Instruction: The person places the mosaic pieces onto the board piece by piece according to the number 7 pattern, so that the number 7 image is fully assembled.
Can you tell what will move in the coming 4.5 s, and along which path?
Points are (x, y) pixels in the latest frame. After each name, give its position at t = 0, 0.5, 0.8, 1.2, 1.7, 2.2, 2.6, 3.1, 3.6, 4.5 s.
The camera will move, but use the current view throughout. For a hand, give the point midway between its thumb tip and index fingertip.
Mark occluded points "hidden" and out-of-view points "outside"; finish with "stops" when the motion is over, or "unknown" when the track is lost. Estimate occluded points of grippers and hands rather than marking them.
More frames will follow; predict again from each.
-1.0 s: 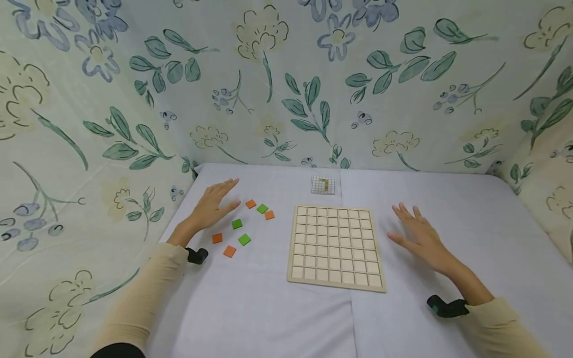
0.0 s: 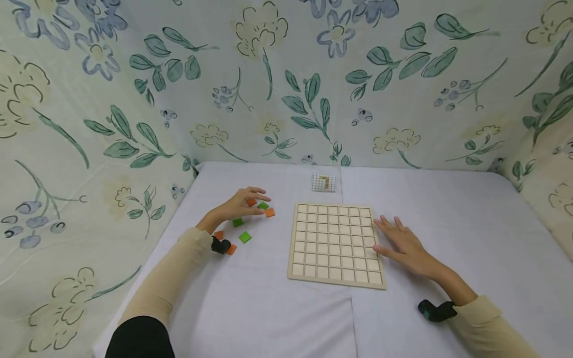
orange square mosaic tile: (269, 213) (269, 213) (269, 213) (270, 213) (271, 212) (272, 212) (275, 205) (289, 206) (307, 206) (321, 215)
left hand: (270, 207) (272, 213) (273, 213) (273, 213) (274, 213) (274, 211) (278, 206) (292, 206) (311, 208) (326, 215)

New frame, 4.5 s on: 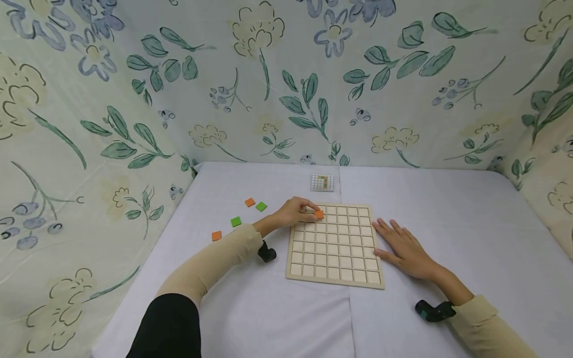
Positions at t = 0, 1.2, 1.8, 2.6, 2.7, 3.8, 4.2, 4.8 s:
green square mosaic tile: (261, 206) (261, 206) (261, 206) (261, 206) (261, 206) (262, 205) (274, 202) (300, 205)
left hand: (324, 215) (325, 217) (303, 199) (263, 205) (263, 206) (264, 205) (276, 203) (303, 206)

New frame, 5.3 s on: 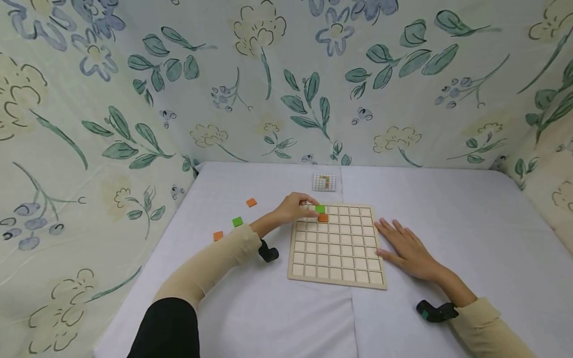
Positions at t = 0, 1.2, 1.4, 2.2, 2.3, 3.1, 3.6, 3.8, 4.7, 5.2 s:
green square mosaic tile: (320, 209) (334, 217) stops
orange square mosaic tile: (252, 202) (252, 202) (252, 202) (252, 202) (252, 202) (252, 202) (252, 202) (251, 203) (252, 200) (269, 196)
left hand: (324, 211) (338, 218) (338, 219) (316, 203) (308, 199) (260, 194) (254, 203) (254, 204) (255, 200) (273, 197)

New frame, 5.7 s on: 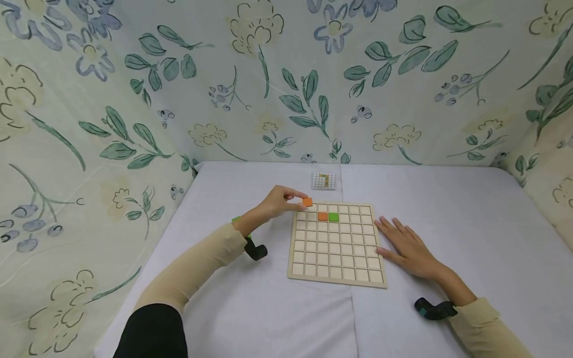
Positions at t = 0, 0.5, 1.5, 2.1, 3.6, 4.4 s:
orange square mosaic tile: (307, 202) (330, 209) (343, 216) stops
left hand: (311, 203) (334, 209) (348, 218) (350, 219) (306, 189) (258, 201)

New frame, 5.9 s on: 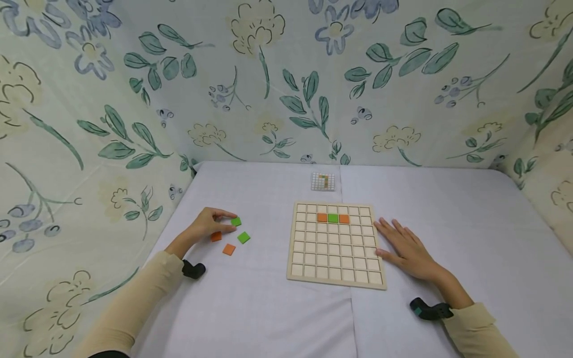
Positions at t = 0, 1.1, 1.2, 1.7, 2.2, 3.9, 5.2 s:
green square mosaic tile: (236, 222) (235, 222) (234, 220) (242, 210) (268, 210) (338, 222) (344, 228)
left hand: (239, 223) (237, 223) (236, 222) (245, 212) (271, 212) (343, 223) (350, 229)

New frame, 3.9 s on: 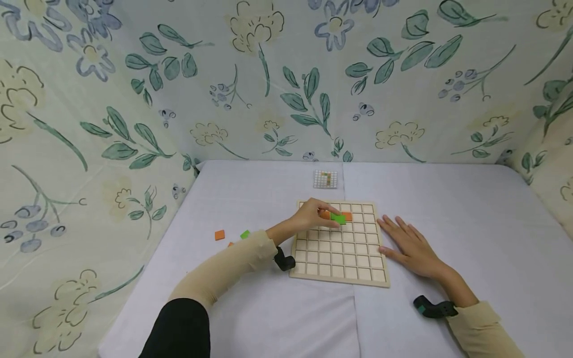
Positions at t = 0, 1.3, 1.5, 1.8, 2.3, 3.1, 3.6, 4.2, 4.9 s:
left hand: (345, 221) (353, 226) (353, 226) (354, 227) (349, 220) (307, 207) (272, 219) (238, 239) (232, 248)

